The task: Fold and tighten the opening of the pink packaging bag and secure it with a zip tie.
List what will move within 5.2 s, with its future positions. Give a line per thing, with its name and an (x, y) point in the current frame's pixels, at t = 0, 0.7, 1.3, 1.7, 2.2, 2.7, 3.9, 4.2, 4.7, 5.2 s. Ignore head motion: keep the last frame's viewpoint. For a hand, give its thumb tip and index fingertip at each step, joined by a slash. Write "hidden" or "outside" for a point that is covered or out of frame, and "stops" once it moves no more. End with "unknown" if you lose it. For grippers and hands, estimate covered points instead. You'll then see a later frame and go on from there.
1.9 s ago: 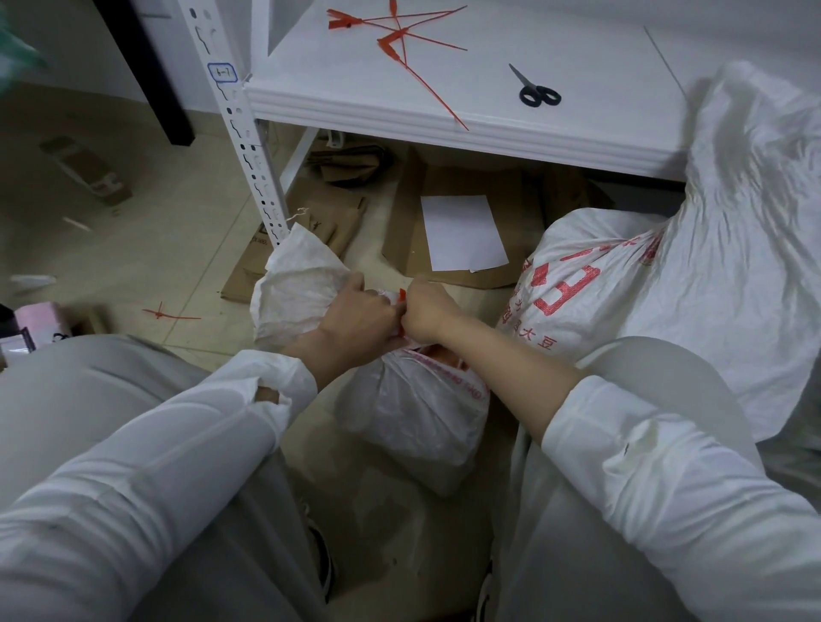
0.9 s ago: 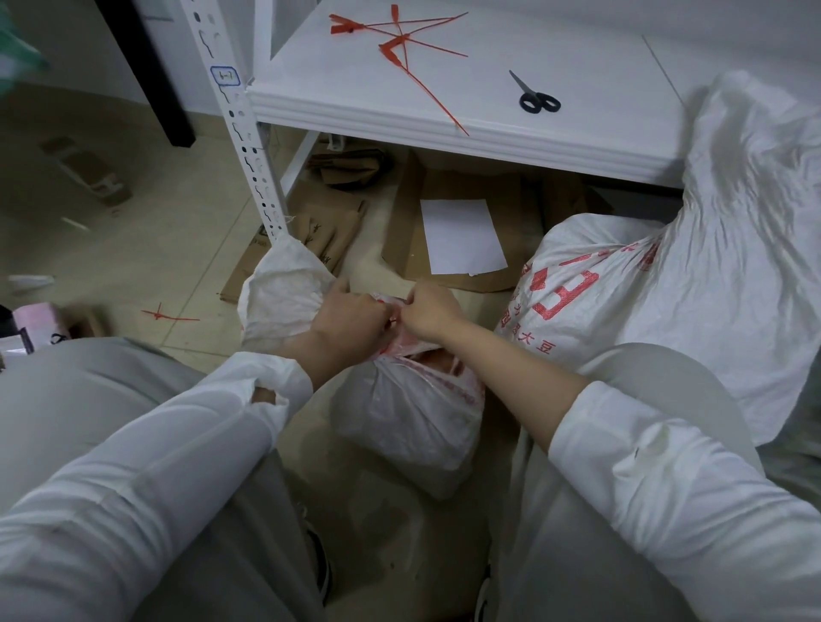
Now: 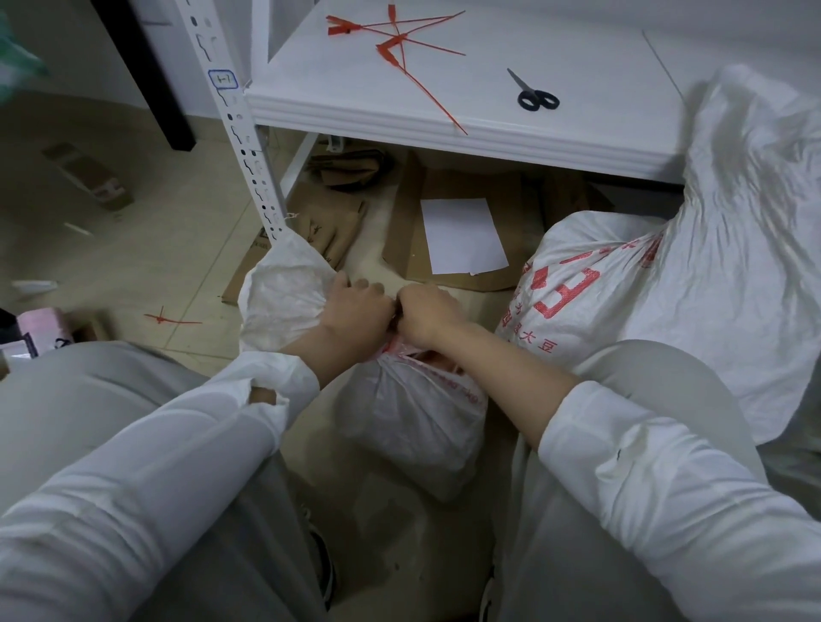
black-handled scissors: (531, 92) (531, 92) (531, 92) (527, 83) (535, 100) (534, 115) (439, 233) (458, 240) (464, 267) (466, 329)
red zip tie: (393, 327) (398, 323) (398, 323) (398, 323) (398, 323) (398, 323) (398, 323) (420, 314) (408, 303) (383, 317)
left hand: (393, 316)/(386, 312) (409, 187)/(396, 200) (439, 146)/(428, 154) (462, 139)/(449, 146) (461, 154)/(450, 158) (450, 171)/(441, 176) (443, 257)/(439, 276) (419, 317)/(418, 305) (415, 304)/(402, 311) (400, 282)/(393, 286)
right hand: (400, 317)/(402, 318) (436, 192)/(436, 183) (507, 130)/(519, 115) (503, 107)/(517, 93) (542, 106)/(553, 105) (543, 125)/(564, 114) (446, 259)/(449, 260) (453, 257)/(465, 268) (451, 286)/(474, 299) (469, 338)/(492, 330)

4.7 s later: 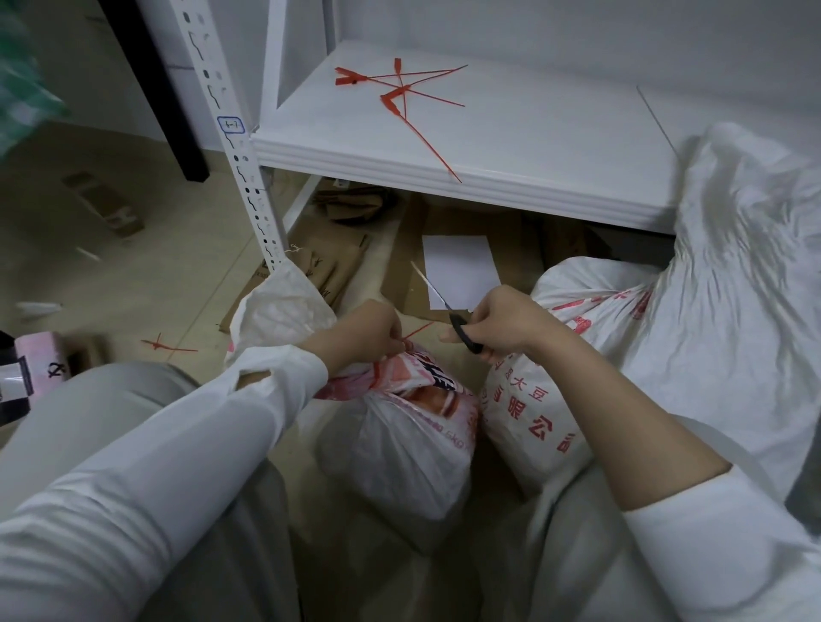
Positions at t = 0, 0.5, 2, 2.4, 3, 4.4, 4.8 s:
black-handled scissors: (450, 314) (452, 375) (420, 381) (401, 376) (384, 380) (393, 359) (384, 365)
red zip tie: (400, 341) (374, 355) (374, 355) (378, 352) (379, 354) (394, 345) (380, 348)
left hand: (404, 346)/(391, 352) (390, 324)/(383, 327) (389, 300)/(385, 306) (398, 305)/(392, 314) (401, 304)/(396, 314) (413, 320)/(402, 327) (396, 298)/(393, 310)
right hand: (437, 333)/(462, 345) (456, 385)/(480, 377) (411, 392)/(445, 395) (404, 385)/(416, 399) (373, 385)/(399, 404) (399, 353)/(394, 378) (383, 365)/(392, 390)

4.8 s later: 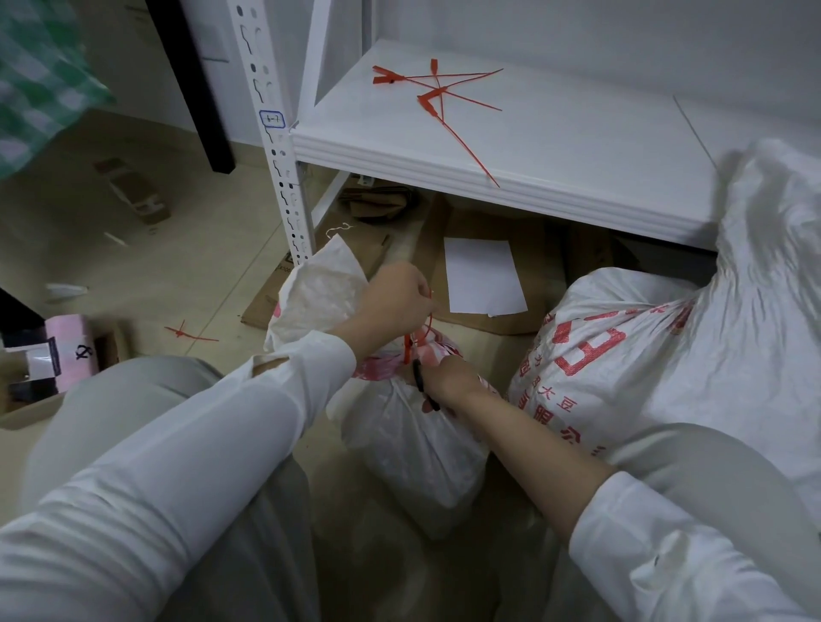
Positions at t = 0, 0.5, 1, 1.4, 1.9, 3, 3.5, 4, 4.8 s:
small white sack with pink print: (404, 413) (408, 412) (403, 411) (414, 400) stops
black-handled scissors: (418, 367) (426, 360) (421, 362) (432, 356) (456, 313) (454, 140) (447, 123) (444, 126) (430, 126)
thin red zip tie tail piece: hidden hidden hidden (448, 327) (434, 229) hidden (390, 115) (407, 117) (404, 121)
left hand: (431, 300)/(429, 312) (443, 319)/(434, 331) (432, 302)/(428, 314) (447, 298)/(440, 312) (414, 208)/(421, 224) unknown
right hand: (413, 366)/(422, 392) (429, 355)/(428, 384) (426, 362)/(430, 387) (433, 350)/(435, 372) (442, 311)/(468, 340) (438, 141)/(463, 159) (452, 119)/(469, 129) (459, 128)/(457, 137) (462, 137)/(467, 118)

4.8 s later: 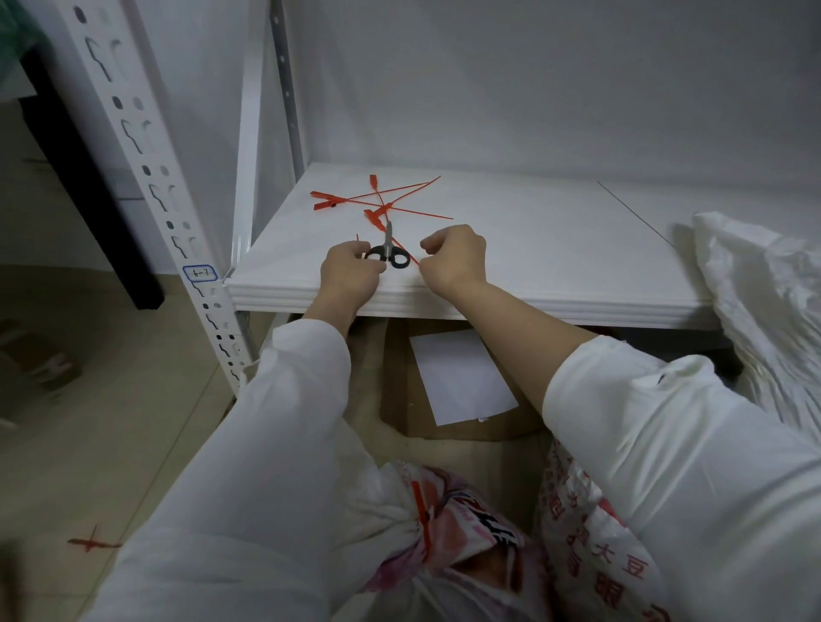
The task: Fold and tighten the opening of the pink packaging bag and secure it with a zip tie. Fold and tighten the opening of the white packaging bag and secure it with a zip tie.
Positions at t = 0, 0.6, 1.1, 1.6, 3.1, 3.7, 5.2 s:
small white sack with pink print: (430, 558) (430, 558) (421, 580) (426, 579) outside outside outside
red zip tie: (421, 513) (421, 513) (423, 519) (429, 503) outside outside outside
left hand: (379, 264)/(364, 243) (458, 326)/(455, 304) (466, 439)/(462, 419) (457, 439)/(449, 429) unknown
right hand: (429, 261)/(428, 240) (437, 416)/(427, 398) (407, 611)/(410, 518) (414, 566)/(441, 485) outside outside outside

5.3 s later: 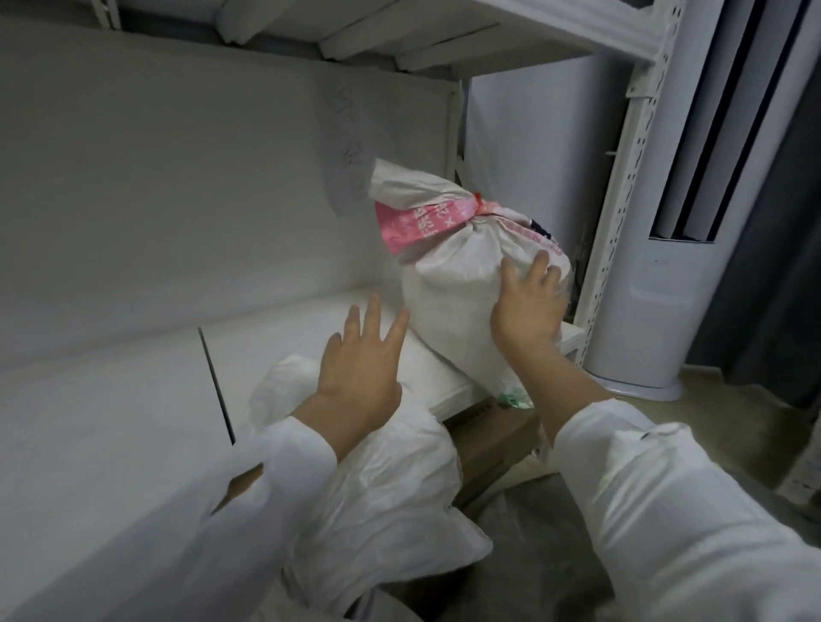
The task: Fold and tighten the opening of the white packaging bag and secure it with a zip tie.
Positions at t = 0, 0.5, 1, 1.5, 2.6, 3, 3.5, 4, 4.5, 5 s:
large white sack with red lettering: (366, 526) (366, 526) (366, 526) (366, 526) (366, 526) outside outside outside hidden outside
left hand: (391, 372)/(402, 297) (399, 378)/(405, 313) (332, 424)/(328, 346) outside/(86, 519) outside outside outside unknown
right hand: (512, 304)/(511, 261) (470, 347)/(481, 305) (371, 449)/(368, 395) outside/(267, 526) outside outside outside unknown

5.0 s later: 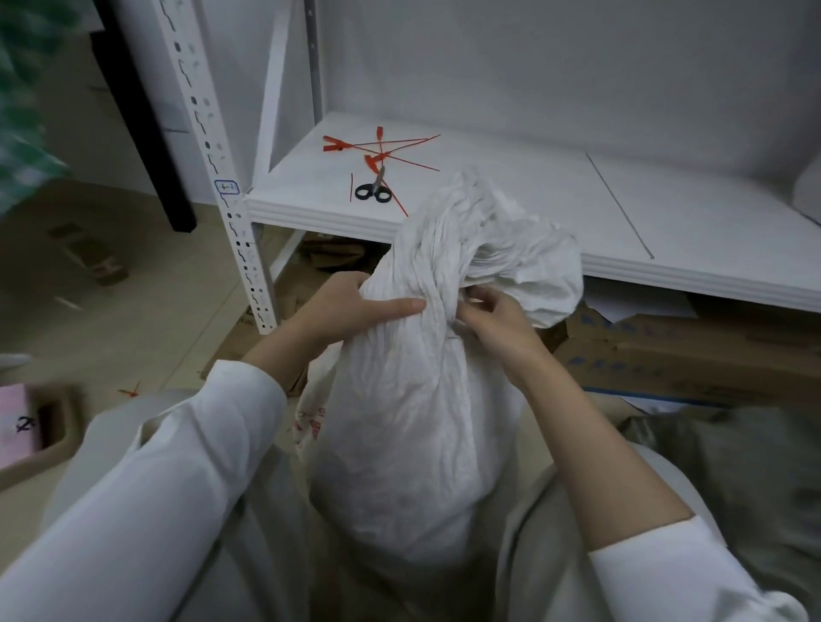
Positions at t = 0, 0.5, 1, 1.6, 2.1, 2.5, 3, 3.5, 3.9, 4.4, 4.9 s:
large white sack with red lettering: (417, 378) (414, 382) (408, 377) (410, 387) (416, 374) (412, 375) (418, 357) (412, 367) (407, 353) (407, 351) (422, 342)
left hand: (423, 300)/(401, 295) (418, 293)/(392, 295) (391, 264)/(376, 269) (397, 271)/(382, 268) (383, 266)/(378, 267) (401, 269)/(382, 251) (364, 233)/(356, 224) (401, 267)/(393, 257) (405, 259)/(394, 229) (415, 261)/(395, 229) (436, 289)/(424, 244)
right hand: (437, 296)/(455, 290) (441, 308)/(454, 332) (422, 323)/(427, 302) (465, 275)/(464, 282) (505, 276)/(507, 264) (432, 299)/(441, 273) (532, 265)/(529, 259) (457, 262)/(461, 248) (417, 279)/(427, 256) (441, 263)/(447, 244) (474, 230)/(482, 207)

